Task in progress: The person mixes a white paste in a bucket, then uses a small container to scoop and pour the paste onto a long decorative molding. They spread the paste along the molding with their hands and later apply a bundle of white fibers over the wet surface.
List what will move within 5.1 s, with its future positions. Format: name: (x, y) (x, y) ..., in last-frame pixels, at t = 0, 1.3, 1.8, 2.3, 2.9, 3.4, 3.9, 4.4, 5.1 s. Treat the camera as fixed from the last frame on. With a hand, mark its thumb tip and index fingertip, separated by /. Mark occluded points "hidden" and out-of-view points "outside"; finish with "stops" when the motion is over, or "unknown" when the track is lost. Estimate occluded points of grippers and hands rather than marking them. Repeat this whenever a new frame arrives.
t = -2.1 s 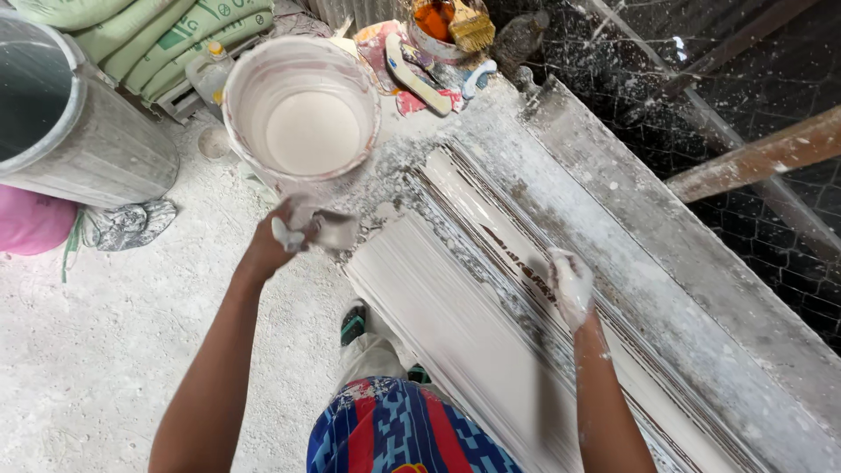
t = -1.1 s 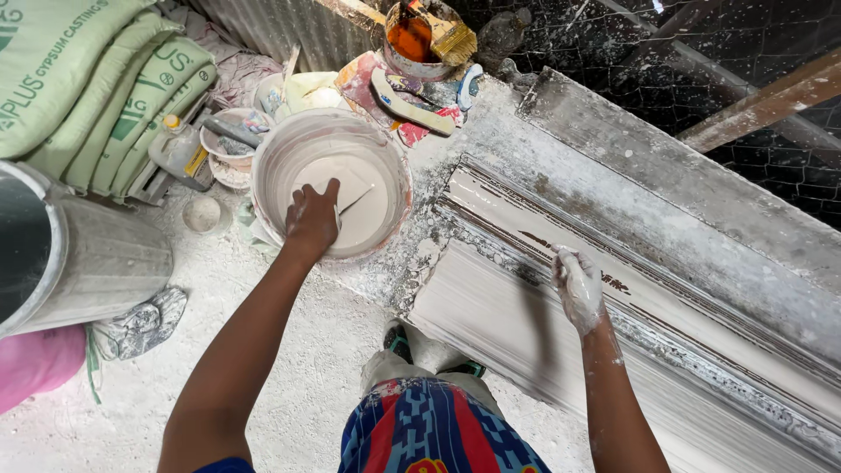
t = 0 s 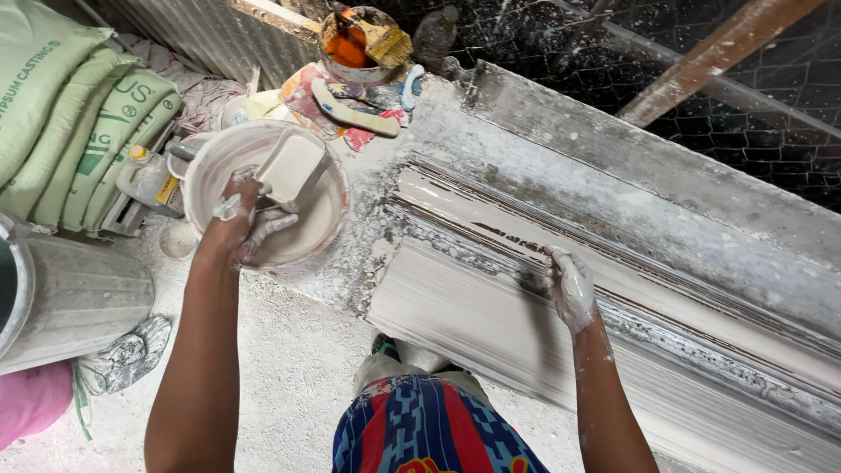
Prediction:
small rectangular plastic scoop container: (292, 167) (385, 184) (384, 181) (405, 187) (491, 215) (578, 242) (694, 289) outside outside
left hand: (261, 178)/(275, 174) (365, 190)/(357, 175) (366, 191)/(355, 175) (386, 196)/(380, 179) (469, 217)/(471, 196) (563, 244)/(562, 221) (679, 288)/(679, 266) (830, 351)/outside outside
right hand: (557, 252)/(548, 250) (611, 302)/(602, 295) (610, 306)/(600, 298) (611, 315)/(600, 306) (628, 352)/(620, 340) (681, 403)/(672, 394) outside/(802, 472) outside outside

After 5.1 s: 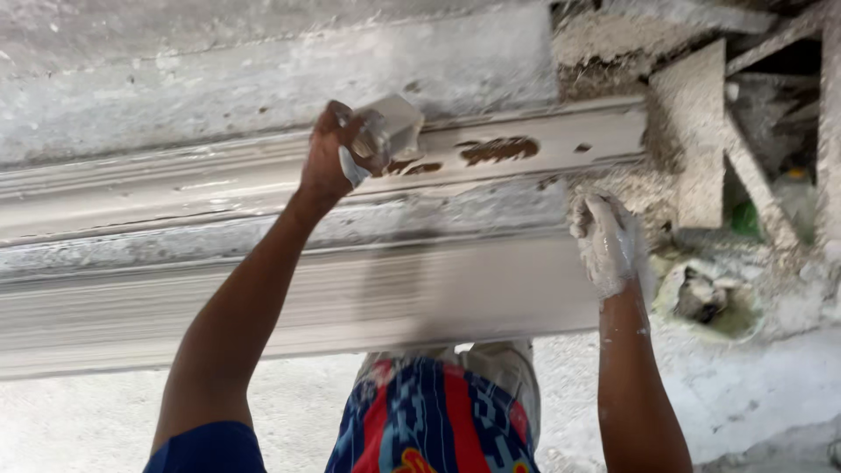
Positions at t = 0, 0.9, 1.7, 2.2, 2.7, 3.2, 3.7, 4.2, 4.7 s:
small rectangular plastic scoop container: (390, 127) (493, 134) (348, 161) (230, 196) outside outside outside outside outside
left hand: (389, 160)/(374, 118) (466, 161)/(456, 147) (391, 176)/(355, 158) (308, 193)/(275, 163) (84, 231)/(47, 208) outside outside outside outside
right hand: (590, 196)/(583, 192) (644, 116)/(615, 121) (446, 110)/(457, 135) (399, 95)/(389, 109) (176, 141)/(180, 145) outside outside outside outside

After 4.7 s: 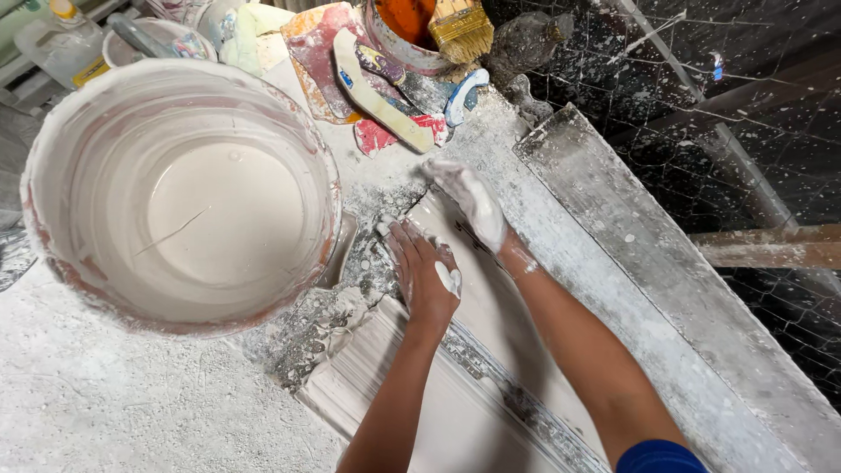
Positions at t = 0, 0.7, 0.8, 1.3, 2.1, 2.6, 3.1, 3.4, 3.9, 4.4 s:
left hand: (446, 258)/(421, 235) (464, 277)/(415, 247) (485, 294)/(437, 268) (608, 424)/(580, 403) outside outside outside outside outside outside
right hand: (462, 174)/(433, 166) (451, 262)/(433, 223) (475, 282)/(457, 245) (619, 427)/(601, 392) outside outside outside outside outside outside

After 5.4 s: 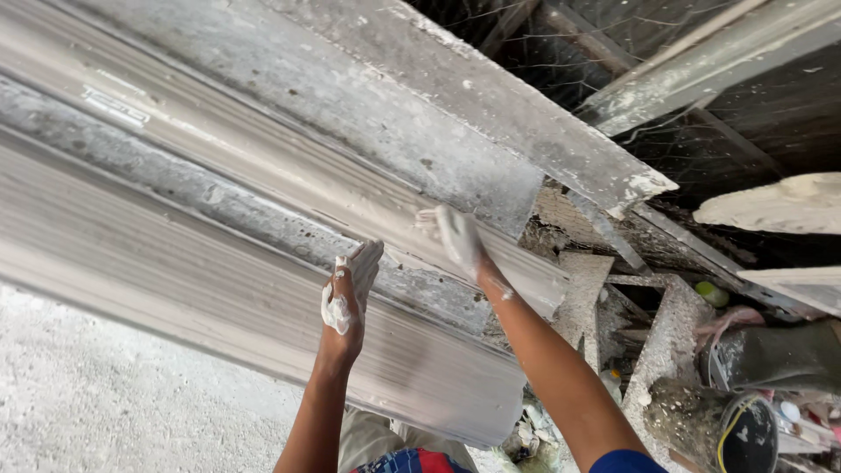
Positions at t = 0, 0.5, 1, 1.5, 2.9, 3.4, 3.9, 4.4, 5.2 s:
long narrow plaster-coated molding mold: (289, 164) (289, 164) (289, 164) (285, 177) (277, 164) (273, 157) (115, 47) stops
left hand: (337, 264)/(365, 241) (421, 285)/(433, 265) (491, 324)/(488, 311) (499, 284)/(506, 284) (493, 289)/(492, 286) (494, 286)/(499, 285) (496, 297)/(494, 294) (379, 361)/(368, 334) (140, 375)/(147, 341)
right hand: (442, 209)/(426, 215) (575, 261)/(549, 267) (551, 239)/(532, 254) (529, 250)/(526, 253) (518, 246)/(515, 246) (522, 247)/(517, 255) (492, 240)/(482, 232) (441, 231)/(428, 224) (362, 180)/(351, 159)

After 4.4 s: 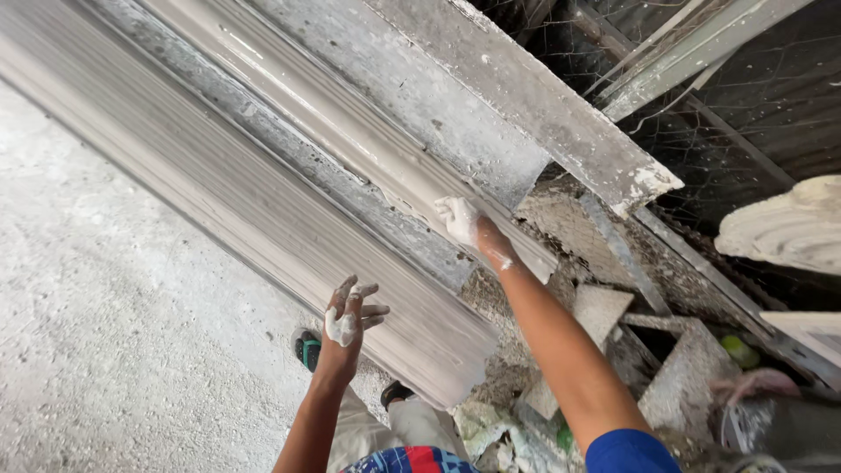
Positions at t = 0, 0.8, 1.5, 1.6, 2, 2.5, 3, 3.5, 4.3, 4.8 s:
left hand: (356, 293)/(355, 277) (149, 240)/(165, 225) outside outside outside outside outside outside outside (51, 335)/(98, 340)
right hand: (449, 211)/(439, 204) (384, 144)/(378, 126) outside outside outside outside outside outside outside outside

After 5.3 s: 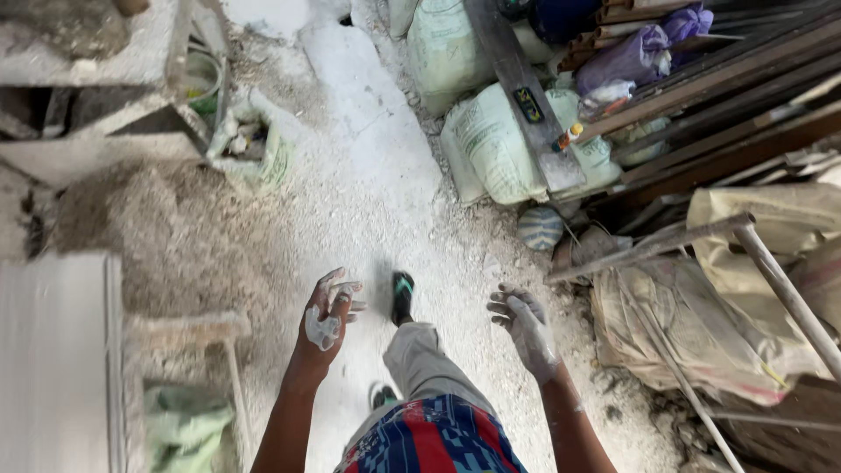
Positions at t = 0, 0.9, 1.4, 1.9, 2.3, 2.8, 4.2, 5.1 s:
left hand: (345, 297)/(342, 274) outside outside outside outside outside outside outside
right hand: (513, 296)/(501, 286) (413, 4)/(409, 6) outside outside outside outside outside outside

